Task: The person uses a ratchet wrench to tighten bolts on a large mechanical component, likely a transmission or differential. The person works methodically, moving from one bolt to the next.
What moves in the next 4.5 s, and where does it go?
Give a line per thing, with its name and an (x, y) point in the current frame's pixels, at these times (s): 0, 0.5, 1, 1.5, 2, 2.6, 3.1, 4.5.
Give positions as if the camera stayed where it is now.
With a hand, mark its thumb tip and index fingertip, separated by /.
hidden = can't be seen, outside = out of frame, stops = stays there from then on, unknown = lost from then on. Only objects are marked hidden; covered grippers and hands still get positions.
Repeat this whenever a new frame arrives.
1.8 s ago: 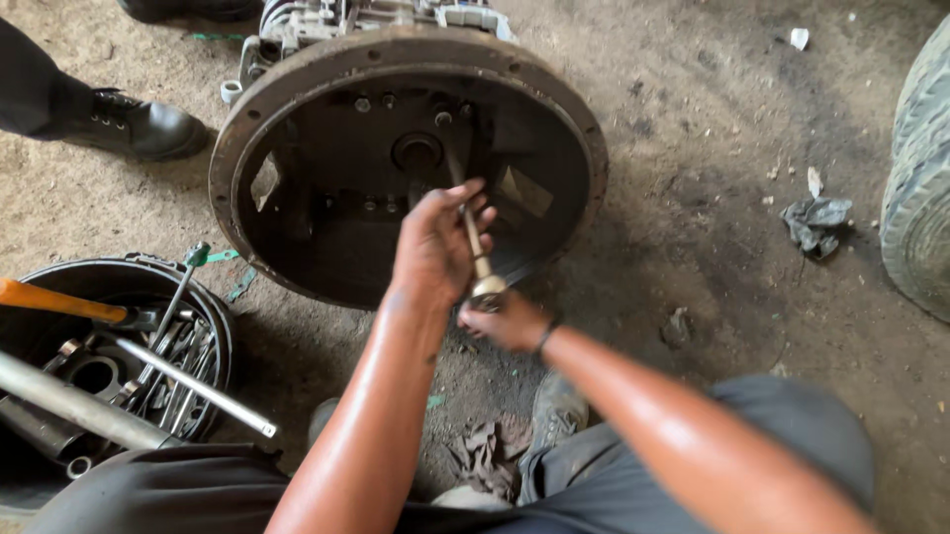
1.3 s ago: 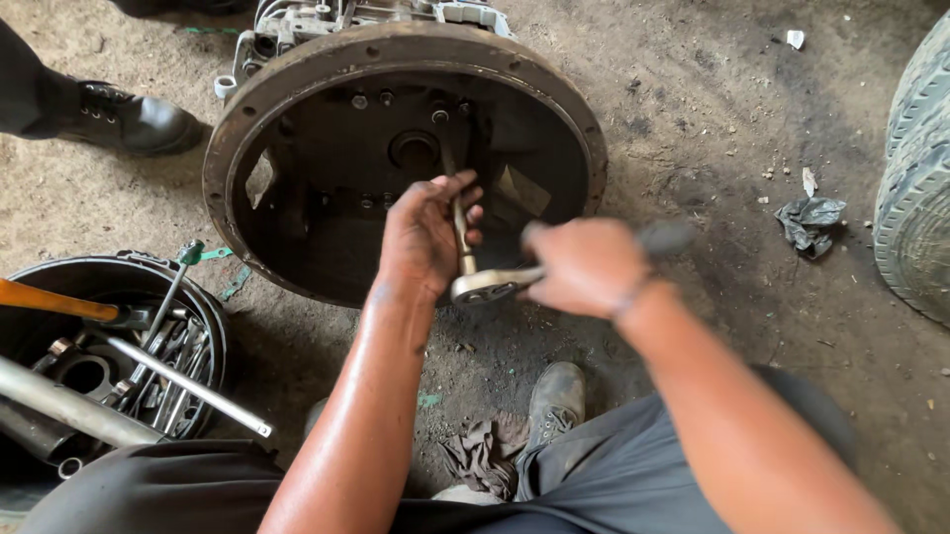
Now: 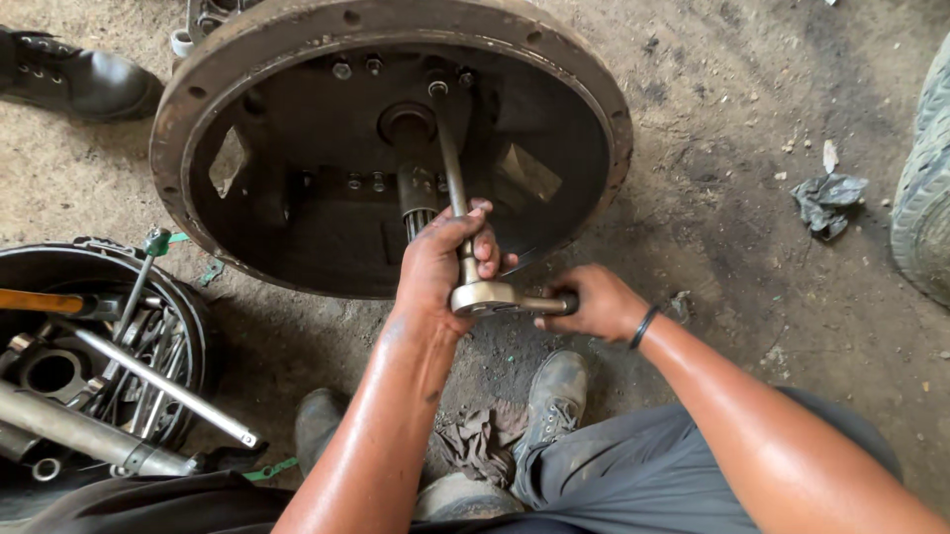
ratchet wrench with socket extension: (484, 297) (472, 308) (477, 290) (488, 289) (489, 292) (475, 314) (479, 306) (515, 293)
left hand: (476, 214)/(483, 207) (478, 218)/(479, 221) (446, 200)/(466, 209) (466, 198)/(476, 207) (472, 206)/(478, 211) (450, 201)/(472, 216) (465, 210)/(479, 227) (473, 180)/(503, 189)
right hand: (541, 327)/(552, 306) (471, 335)/(470, 324) (640, 304)/(679, 246) (611, 296)/(625, 268) (596, 298)/(615, 275) (530, 327)/(544, 308) (539, 353)/(564, 334) (563, 334)/(592, 292)

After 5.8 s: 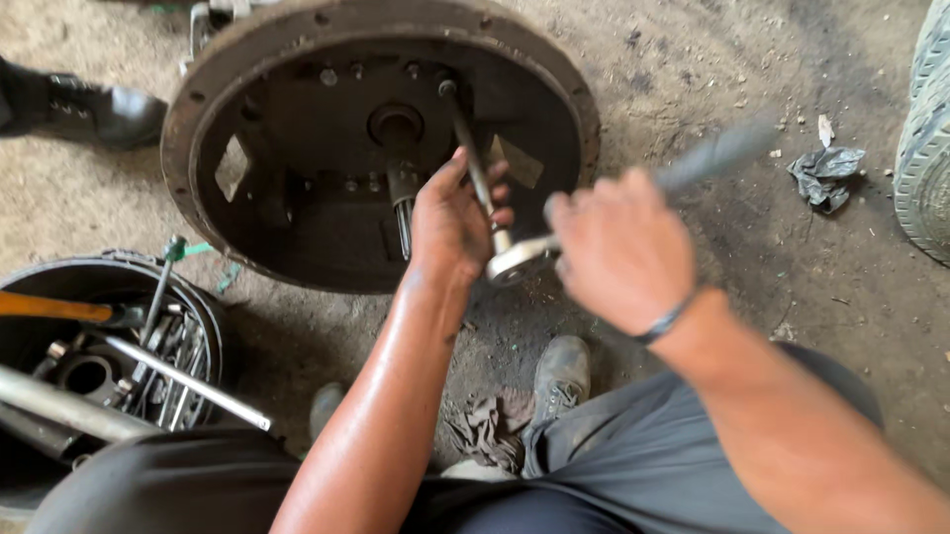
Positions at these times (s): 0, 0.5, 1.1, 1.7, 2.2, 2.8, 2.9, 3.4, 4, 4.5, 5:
ratchet wrench with socket extension: (515, 260) (497, 265) (501, 270) (497, 268) (507, 260) (523, 249) (513, 250) (490, 266) (493, 267) (503, 272) (518, 260)
left hand: (457, 154)/(471, 151) (446, 155)/(459, 145) (448, 155)/(482, 145) (433, 158)/(473, 141) (455, 167)/(488, 148) (464, 174)/(491, 151) (470, 173)/(495, 148) (444, 158)/(478, 149) (448, 167)/(487, 152) (455, 174)/(492, 163) (461, 172)/(483, 164)
right hand: (566, 250)/(572, 225) (491, 318)/(509, 305) (474, 304)/(498, 297) (462, 287)/(472, 277) (546, 253)/(549, 239) (568, 224)/(570, 217) (562, 239)/(564, 226) (513, 292)/(543, 282) (469, 307)/(480, 289) (471, 299)/(475, 274) (499, 281)/(523, 264)

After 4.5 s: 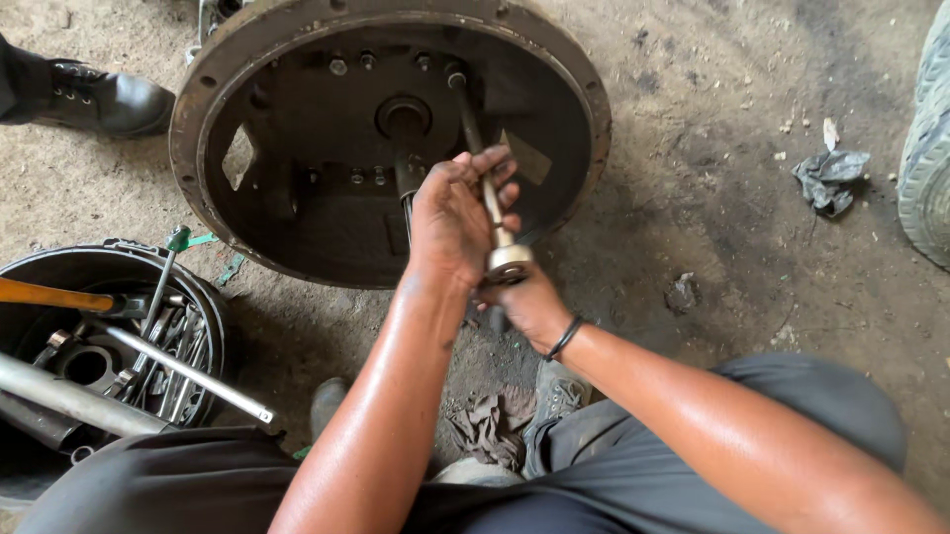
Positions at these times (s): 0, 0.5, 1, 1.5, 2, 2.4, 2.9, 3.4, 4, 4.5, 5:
ratchet wrench with socket extension: (508, 263) (524, 251) (519, 253) (519, 246) (499, 254) (512, 259) (516, 246) (489, 253) (493, 258) (503, 259) (508, 258)
left hand: (461, 162)/(498, 151) (468, 159)/(489, 152) (469, 154)/(502, 143) (465, 150)/(497, 141) (441, 139)/(488, 135) (452, 149)/(488, 143) (461, 149)/(481, 149) (433, 150)/(467, 147) (433, 145)/(473, 139) (446, 143)/(468, 142) (445, 144)/(469, 143)
right hand: (475, 290)/(479, 265) (503, 272)/(528, 255) (567, 245)/(568, 229) (567, 239)/(576, 214) (468, 293)/(481, 279) (500, 292)/(519, 269) (553, 225)/(558, 223) (509, 288)/(540, 269) (497, 283)/(510, 273) (454, 278)/(458, 264) (504, 278)/(524, 263)

